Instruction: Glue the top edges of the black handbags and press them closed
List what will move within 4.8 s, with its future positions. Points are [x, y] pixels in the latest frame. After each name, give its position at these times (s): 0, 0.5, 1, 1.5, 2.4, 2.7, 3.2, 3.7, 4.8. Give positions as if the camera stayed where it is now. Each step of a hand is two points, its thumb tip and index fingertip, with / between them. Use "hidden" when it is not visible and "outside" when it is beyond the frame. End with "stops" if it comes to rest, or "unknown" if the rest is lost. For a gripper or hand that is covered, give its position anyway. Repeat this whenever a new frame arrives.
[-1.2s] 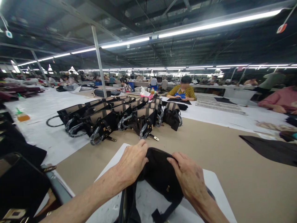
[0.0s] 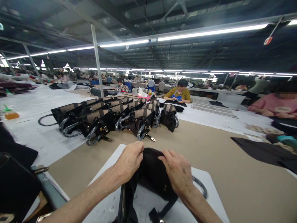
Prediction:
black handbag shell: [151, 177] [150, 175] [150, 174] [150, 173] [149, 177] [147, 180] [158, 191] [167, 202] [152, 205]
left hand: [138, 154]/[140, 155] [138, 155]/[140, 154] [142, 152]/[147, 150] [148, 154]/[148, 152] [146, 150]/[144, 157] [147, 147]/[145, 150] [109, 213]/[114, 174] [119, 187]/[131, 177] [118, 192]/[126, 178]
right hand: [161, 157]/[162, 158] [157, 152]/[158, 156] [151, 149]/[152, 153] [151, 149]/[151, 153] [179, 162]/[181, 173] [157, 160]/[157, 155] [163, 162]/[167, 166] [186, 185]/[182, 181] [159, 173]/[165, 181]

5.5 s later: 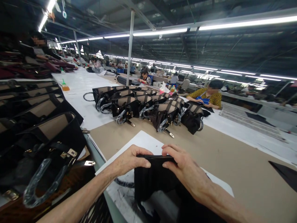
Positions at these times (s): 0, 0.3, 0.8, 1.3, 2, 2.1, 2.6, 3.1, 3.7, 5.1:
black handbag shell: [167, 186] [169, 185] [171, 184] [179, 189] [180, 186] [180, 187] [180, 185] [179, 184] [179, 186] [180, 188]
left hand: [151, 166]/[158, 159] [152, 166]/[157, 159] [153, 161]/[155, 161] [169, 168]/[167, 162] [171, 161]/[167, 160] [172, 164]/[171, 159] [172, 158]/[173, 159] [173, 156]/[175, 160] [170, 156]/[175, 152] [172, 158]/[176, 159]
right hand: [168, 161]/[163, 160] [169, 160]/[168, 165] [170, 160]/[172, 165] [175, 161]/[173, 155] [184, 164]/[181, 164] [185, 163]/[182, 165] [183, 162]/[185, 167] [183, 162]/[185, 165] [180, 158]/[182, 164] [184, 160]/[186, 172]

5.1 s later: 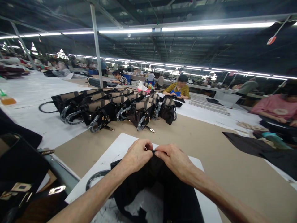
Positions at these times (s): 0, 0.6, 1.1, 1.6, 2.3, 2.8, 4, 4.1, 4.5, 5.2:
black handbag shell: [157, 180] [157, 178] [158, 179] [151, 180] [147, 184] [154, 193] [145, 165] [136, 171] [136, 172] [141, 170]
left hand: [148, 154]/[152, 153] [151, 152]/[156, 155] [152, 150]/[154, 154] [125, 165]/[127, 158] [123, 162]/[129, 167] [118, 169]/[121, 155] [130, 142]/[128, 145] [126, 145]/[125, 148] [126, 147]/[126, 150] [133, 147]/[129, 150]
right hand: [158, 152]/[161, 163] [159, 153]/[158, 159] [158, 153]/[159, 157] [154, 156]/[152, 151] [140, 158]/[146, 165] [149, 165]/[147, 168] unknown

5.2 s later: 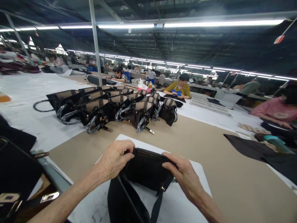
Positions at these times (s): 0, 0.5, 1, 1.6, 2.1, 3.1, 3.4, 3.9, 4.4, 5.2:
black handbag shell: [139, 181] [137, 181] [135, 179] [135, 179] [133, 178] [135, 178] [136, 181] [135, 184] [159, 182] [158, 191]
left hand: [131, 155]/[127, 158] [130, 156]/[127, 159] [131, 155]/[129, 158] [130, 154]/[130, 158] [130, 154]/[131, 158] [130, 154]/[130, 158] [131, 155]/[130, 159] [132, 157]/[133, 152] [134, 185]/[127, 153] [130, 178]/[134, 176]
right hand: [164, 161]/[160, 158] [159, 159]/[158, 163] [155, 160]/[155, 157] [151, 156]/[153, 161] [145, 153]/[147, 157] [164, 154]/[168, 161] [169, 162]/[173, 172] [139, 161]/[139, 160] [174, 161]/[177, 168] [167, 170]/[154, 160]

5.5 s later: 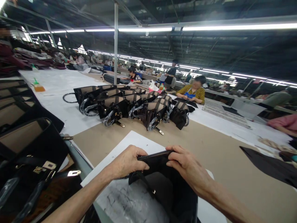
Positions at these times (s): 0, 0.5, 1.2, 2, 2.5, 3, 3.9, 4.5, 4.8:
black handbag shell: [169, 181] [166, 176] [171, 173] [172, 173] [170, 174] [165, 173] [167, 173] stops
left hand: [147, 168]/[149, 166] [150, 169]/[149, 164] [150, 159]/[147, 165] [169, 156]/[168, 157] [165, 157]/[162, 163] [166, 156]/[162, 162] [172, 166]/[165, 165] [167, 154]/[164, 164] [165, 156]/[164, 163]
right hand: [170, 161]/[170, 167] [170, 153]/[167, 158] [170, 151]/[171, 158] [182, 163]/[182, 147] [184, 162]/[181, 167] [179, 158]/[176, 162] [173, 155]/[171, 161] [171, 155]/[167, 160] [171, 156]/[169, 161]

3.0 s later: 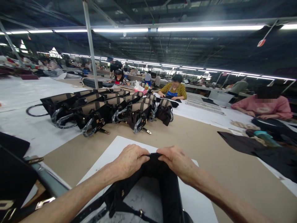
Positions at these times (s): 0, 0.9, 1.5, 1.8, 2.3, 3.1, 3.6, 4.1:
black handbag shell: [148, 177] [151, 176] [153, 176] [152, 176] [149, 176] [150, 178] [148, 180] [147, 184]
left hand: [148, 158]/[145, 165] [154, 167]/[147, 167] [148, 156]/[147, 166] [147, 158]/[147, 165] [146, 152]/[144, 161] [138, 162]/[141, 167] [122, 170]/[119, 181] [120, 175]/[121, 185]
right hand: [161, 157]/[159, 162] [155, 155]/[155, 161] [153, 155]/[150, 161] [153, 156]/[152, 162] [151, 152]/[153, 159] [144, 157]/[149, 164] [140, 156]/[148, 162] [129, 168]/[137, 172]

